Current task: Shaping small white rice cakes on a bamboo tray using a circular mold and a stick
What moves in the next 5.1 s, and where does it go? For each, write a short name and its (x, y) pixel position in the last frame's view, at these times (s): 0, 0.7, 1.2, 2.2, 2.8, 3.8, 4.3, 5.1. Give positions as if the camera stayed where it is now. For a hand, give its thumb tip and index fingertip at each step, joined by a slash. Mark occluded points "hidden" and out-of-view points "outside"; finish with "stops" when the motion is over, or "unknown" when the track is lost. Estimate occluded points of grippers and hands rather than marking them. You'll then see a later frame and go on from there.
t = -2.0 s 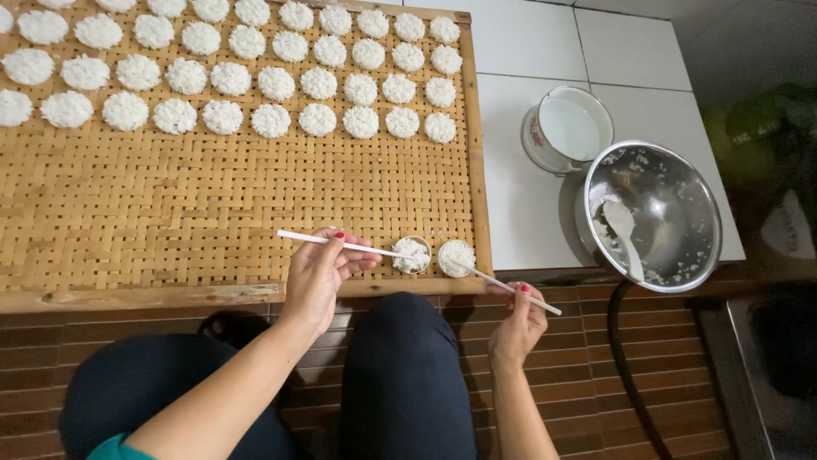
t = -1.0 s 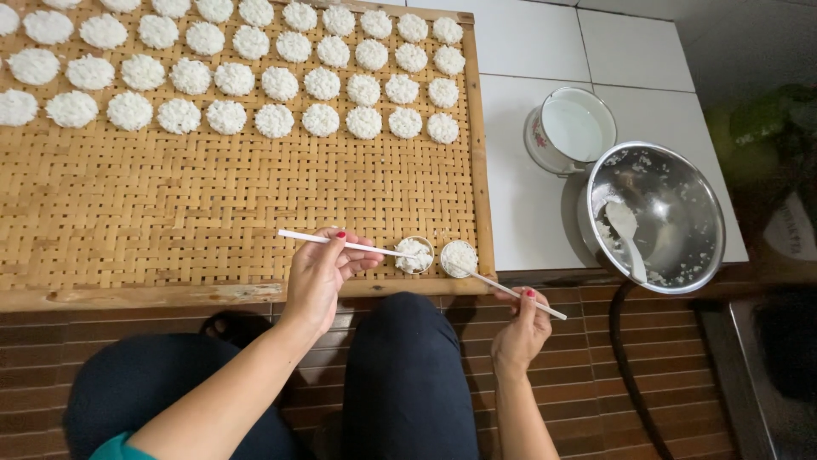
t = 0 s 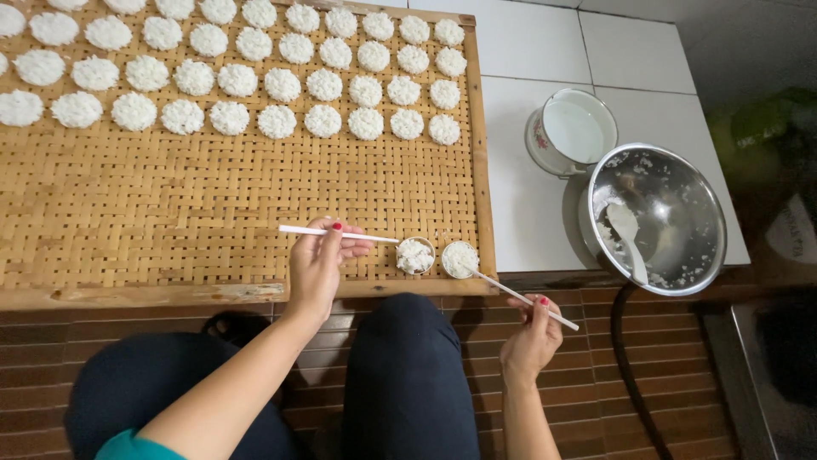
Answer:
white chopstick: (342, 235) (365, 247) (365, 249) stops
white chopstick: (521, 298) (484, 281) (486, 286) (471, 280) (485, 287) (475, 287) (468, 283) (472, 277)
left hand: (340, 229)/(350, 227) (369, 240)/(377, 249) (366, 244)/(374, 249) (372, 248)/(378, 253) (376, 251)/(381, 253) (376, 250)/(382, 251) (378, 252)/(382, 252) (369, 243)/(382, 255)
right hand: (543, 301)/(534, 298) (492, 277)/(480, 277) (502, 283)/(484, 286) (485, 273)/(473, 275) (501, 288)/(492, 285) (489, 289)/(480, 286) (477, 284)/(471, 279) (484, 273)/(472, 273)

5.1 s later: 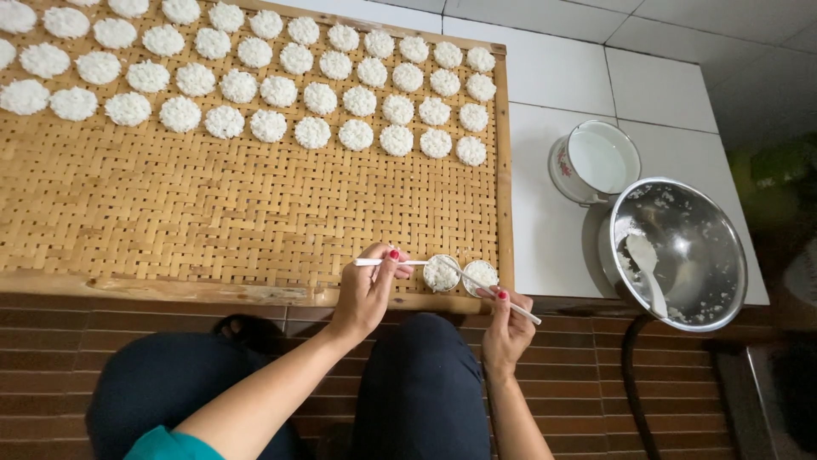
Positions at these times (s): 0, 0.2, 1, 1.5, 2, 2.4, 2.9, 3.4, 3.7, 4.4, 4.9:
white chopstick: (392, 262) (392, 261) (393, 261) (393, 261) (393, 262) (390, 255) (394, 255) (415, 262) (492, 283) (529, 315) (530, 309)
white chopstick: (490, 291) (493, 291) (491, 294) (502, 310) (508, 304) (694, 282) (660, 308) (622, 301) (651, 313) (633, 331) (649, 345)
white rice paddle: (647, 268) (647, 268) (647, 268) (647, 268) (647, 268) (647, 268) (627, 259) (585, 251) (590, 255) (575, 280) (580, 283)
stainless steel bowl: (677, 254) (677, 254) (677, 254) (677, 254) (677, 254) (677, 254) (666, 253) (628, 261) (600, 260) (603, 258) (608, 260)
left hand: (395, 251)/(405, 263) (395, 251)/(405, 263) (396, 252)/(406, 262) (399, 254)/(408, 259) (398, 253)/(408, 263) (389, 245)/(402, 256) (395, 243)/(407, 259) (408, 245)/(428, 260) (493, 252)/(499, 261) (529, 278)/(521, 274) (527, 270)/(523, 262)
right hand: (502, 288)/(490, 287) (508, 289)/(495, 286) (507, 294)/(491, 293) (520, 310)/(510, 304) (527, 302)/(509, 301) (683, 287)/(659, 300) (632, 281)/(631, 270) (592, 288)/(593, 265) (611, 293)/(613, 272) (604, 316)/(599, 291) (612, 329)/(614, 310)

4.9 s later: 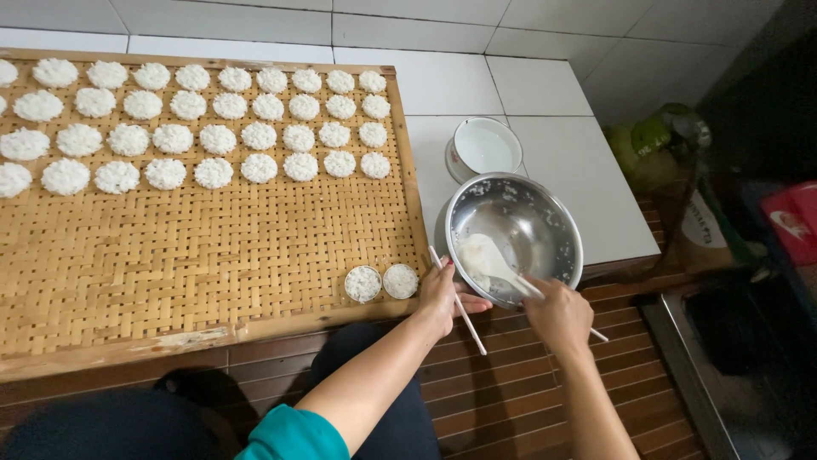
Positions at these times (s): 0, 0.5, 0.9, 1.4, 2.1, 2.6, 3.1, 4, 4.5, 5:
white chopstick: (457, 300) (457, 306) (449, 311) (283, 285) (314, 299) (318, 296) stops
white chopstick: (562, 308) (550, 305) (546, 294) (467, 324) (445, 340) (441, 334) (516, 280) (412, 309) (401, 309) (389, 307)
white rice paddle: (497, 267) (491, 260) (493, 257) (401, 280) (386, 279) (393, 280) (482, 241) (462, 245) stops
left hand: (446, 265)/(444, 258) (446, 273)/(446, 276) (432, 270)/(450, 278) (275, 275)/(299, 274) (321, 301)/(328, 294) (325, 297)/(333, 290) (322, 294)/(334, 292) (328, 300)/(334, 290) (328, 297)/(335, 288) (323, 290)/(333, 286)
right hand: (529, 302)/(528, 284) (516, 298)/(517, 279) (517, 301)/(520, 282) (430, 312)/(433, 292) (429, 324)/(410, 295) (412, 320)/(413, 297) (486, 281)/(495, 265) (414, 309)/(409, 309) (397, 309)/(394, 305) (386, 306)/(381, 305)

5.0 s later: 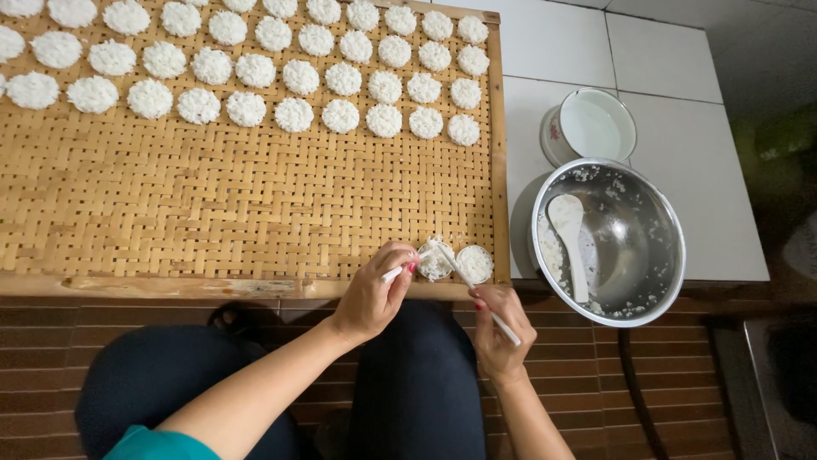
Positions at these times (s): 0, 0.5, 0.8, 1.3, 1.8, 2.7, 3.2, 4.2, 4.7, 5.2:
white chopstick: (407, 264) (395, 250) (396, 245) (400, 252) (401, 250) (398, 255) (396, 256) (402, 266) stops
white chopstick: (480, 296) (500, 269) (496, 259) (496, 268) (496, 271) (481, 284) (491, 295) (488, 312) (479, 308) (491, 305)
left hand: (411, 265)/(421, 261) (397, 246)/(408, 247) (396, 240)/(405, 245) (403, 249)/(413, 251) (403, 245)/(413, 248) (403, 250)/(408, 257) (403, 252)/(407, 259) (415, 265)/(421, 263) stops
right hand: (478, 296)/(470, 292) (507, 262)/(493, 266) (511, 250)/(495, 256) (506, 260)/(492, 266) (513, 264)/(497, 269) (494, 281)/(480, 283) (503, 289)/(487, 292) (492, 313)/(483, 307) (479, 307)/(470, 307) (494, 307)/(488, 298)

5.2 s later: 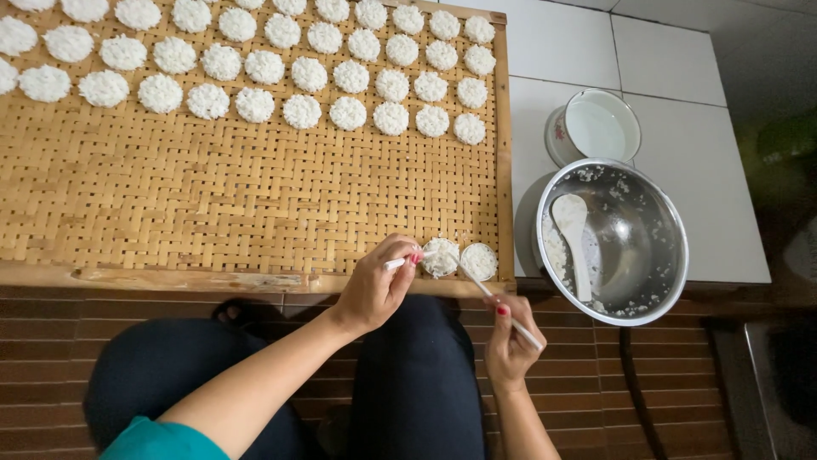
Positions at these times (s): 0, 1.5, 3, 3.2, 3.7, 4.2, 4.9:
white chopstick: (497, 303) (489, 291) (497, 298) (484, 300) (491, 314) stops
left hand: (418, 261)/(424, 262) (413, 255)/(420, 254) (404, 260)/(414, 257) (409, 258)/(414, 257) (401, 264)/(406, 261) stops
right hand: (499, 305)/(493, 296) (490, 293)/(483, 289) (502, 301)/(495, 294) (489, 303)/(481, 299) (498, 316)/(490, 310) (488, 317)/(478, 313) (492, 316)/(481, 313)

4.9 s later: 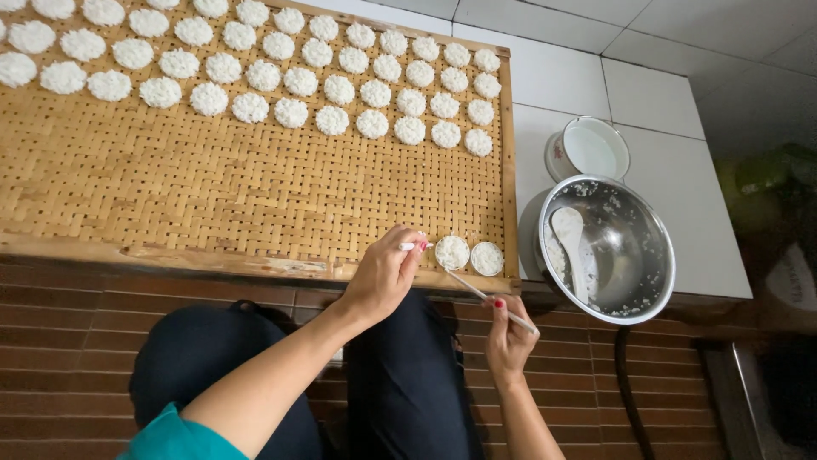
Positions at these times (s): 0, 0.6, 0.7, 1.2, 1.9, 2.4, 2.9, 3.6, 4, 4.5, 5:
white chopstick: (492, 302) (490, 290) (493, 290) (495, 291) (493, 287) (494, 272) (485, 276) (493, 296) (490, 296) (484, 301) (486, 303)
right hand: (498, 300)/(487, 299) (502, 287)/(487, 289) (509, 285)/(492, 288) (508, 284)/(492, 288) (503, 281)/(489, 282) (507, 270)/(494, 269) (491, 272)/(478, 271) (498, 291)/(485, 291) (492, 292)/(480, 294) (483, 298)/(477, 296) (485, 300)/(477, 298)

